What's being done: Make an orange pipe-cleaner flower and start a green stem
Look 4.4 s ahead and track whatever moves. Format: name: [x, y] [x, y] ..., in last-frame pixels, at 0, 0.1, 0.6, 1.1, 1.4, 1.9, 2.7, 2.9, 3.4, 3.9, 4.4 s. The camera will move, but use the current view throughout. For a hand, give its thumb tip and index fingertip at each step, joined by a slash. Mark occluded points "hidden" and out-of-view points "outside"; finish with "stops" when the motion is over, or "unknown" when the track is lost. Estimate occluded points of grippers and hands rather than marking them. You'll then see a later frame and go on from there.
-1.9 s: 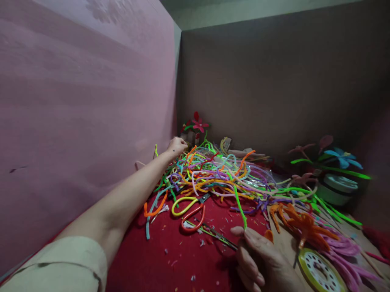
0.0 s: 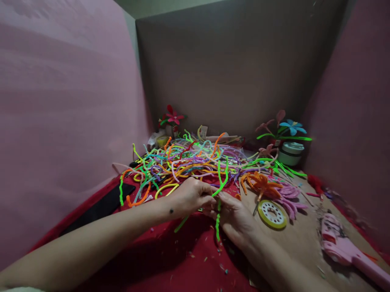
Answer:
crinkled bright green pipe cleaner: [219, 203] [220, 203] [216, 205] [214, 205] [210, 208] [212, 209] [214, 212] [215, 212] [217, 200] [218, 198] [219, 204]
smooth bright green pipe cleaner: [213, 195] [215, 196] [215, 195] [213, 202] [208, 206] [208, 207] [208, 215] [208, 214] [213, 202] [214, 200] [217, 205]
left hand: [215, 202]/[220, 205] [216, 204]/[222, 206] [223, 199]/[212, 213] [220, 204]/[214, 211] [215, 209]/[210, 217] [216, 217]/[206, 221] [214, 225]/[210, 229] [214, 225]/[208, 228] [202, 211]/[202, 215] [199, 213]/[203, 209] [203, 218]/[209, 213]
right hand: [218, 193]/[212, 189] [218, 193]/[213, 187] [218, 193]/[214, 186] [222, 190]/[217, 186] [223, 188]/[222, 186] [221, 189]/[224, 193] [223, 186]/[227, 192] [228, 183]/[229, 196] [233, 178]/[232, 184] [234, 179]/[232, 182] [234, 178]/[233, 179]

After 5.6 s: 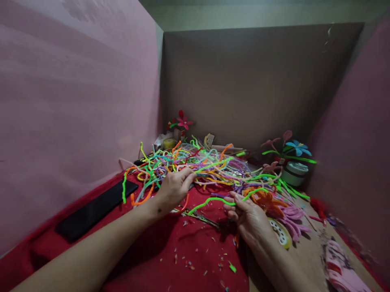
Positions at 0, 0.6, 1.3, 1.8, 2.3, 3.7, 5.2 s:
crinkled bright green pipe cleaner: [213, 165] [203, 149] hidden hidden hidden hidden hidden
smooth bright green pipe cleaner: [228, 203] [215, 218] [216, 219] [215, 218] [213, 220] [242, 247] [242, 253]
kinked bright green pipe cleaner: hidden hidden [193, 137] [187, 127] [180, 115] [206, 186] [189, 179]
left hand: [195, 175]/[194, 183] [194, 145]/[198, 145] [189, 133]/[193, 134] [189, 135]/[187, 131] [176, 112]/[179, 109] [194, 160]/[199, 160] [181, 157]/[176, 162]
right hand: [231, 198]/[233, 194] [224, 199]/[220, 201] [223, 199]/[219, 201] [224, 199]/[220, 201] [225, 198]/[219, 200] [221, 205]/[213, 209] [217, 216]/[216, 221]

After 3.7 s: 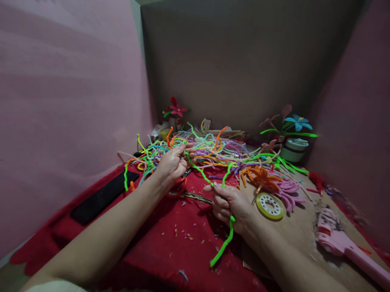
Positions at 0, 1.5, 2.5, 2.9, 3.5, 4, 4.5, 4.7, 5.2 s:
smooth bright green pipe cleaner: [232, 219] [230, 223] [227, 216] [224, 212] [220, 221] [219, 221] [217, 219] [218, 217] [218, 198]
kinked bright green pipe cleaner: [198, 169] [179, 164] [192, 156] [190, 161] [180, 161] [175, 156] [169, 155] [137, 142] [133, 156]
left hand: [185, 145]/[191, 145] [172, 144]/[168, 149] [201, 161]/[204, 160] [197, 155]/[200, 159] [188, 147]/[188, 155] [183, 143]/[186, 149] [176, 139]/[178, 145] [146, 127]/[149, 130] [142, 134]/[143, 135]
right hand: [212, 184]/[205, 189] [208, 194]/[208, 199] [211, 186]/[209, 193] [212, 188]/[209, 191] [207, 193]/[203, 200] [206, 196]/[201, 202] [202, 202]/[196, 209] [205, 199]/[197, 201] [215, 185]/[207, 188]

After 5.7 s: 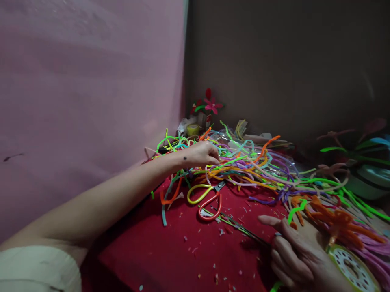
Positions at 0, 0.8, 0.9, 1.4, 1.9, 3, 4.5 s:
crinkled bright green pipe cleaner: [228, 162] [236, 138] [243, 142] [269, 241] [269, 253] [271, 232] [260, 252]
smooth bright green pipe cleaner: [289, 221] [271, 238] [275, 239] [268, 256] [271, 255] [264, 243] [246, 252]
left hand: [219, 167]/[219, 168] [225, 154]/[224, 157] [231, 158]/[230, 161] [268, 207]/[262, 209] [246, 155]/[244, 155] [245, 187]/[244, 187] [246, 200]/[245, 194]
right hand: [281, 221]/[264, 220] [274, 223]/[260, 218] [276, 220]/[261, 215] [283, 217]/[273, 230] [281, 222]/[264, 236] [284, 220]/[264, 224] [262, 183]/[257, 180]

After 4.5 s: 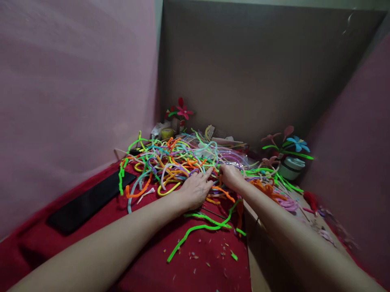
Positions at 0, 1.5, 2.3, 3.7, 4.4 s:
pale green pipe cleaner: [214, 166] hidden hidden [243, 181] [240, 193]
left hand: [210, 190]/[210, 185] [210, 188]/[211, 185] [209, 192]/[208, 188] [207, 176]/[213, 173] [225, 213]/[217, 217]

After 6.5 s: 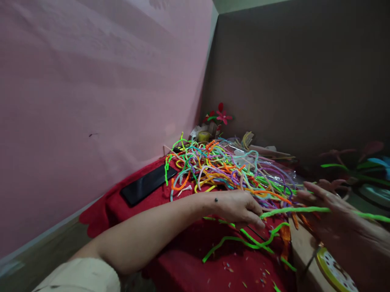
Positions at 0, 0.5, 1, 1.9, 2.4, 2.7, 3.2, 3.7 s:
smooth bright green pipe cleaner: [247, 243] [247, 243] [247, 243] [247, 243] [245, 228] [261, 229] [261, 231] [258, 218]
pale green pipe cleaner: [320, 210] [339, 213] [333, 252] [319, 244] [311, 233] [304, 231] [299, 228] [303, 228]
left hand: [271, 236]/[248, 226] [241, 167]/[242, 174] [249, 188]/[248, 192] [237, 194]/[236, 198] [255, 231]/[249, 234] [275, 220]/[263, 223] [273, 223]/[265, 227] [256, 205]/[256, 207]

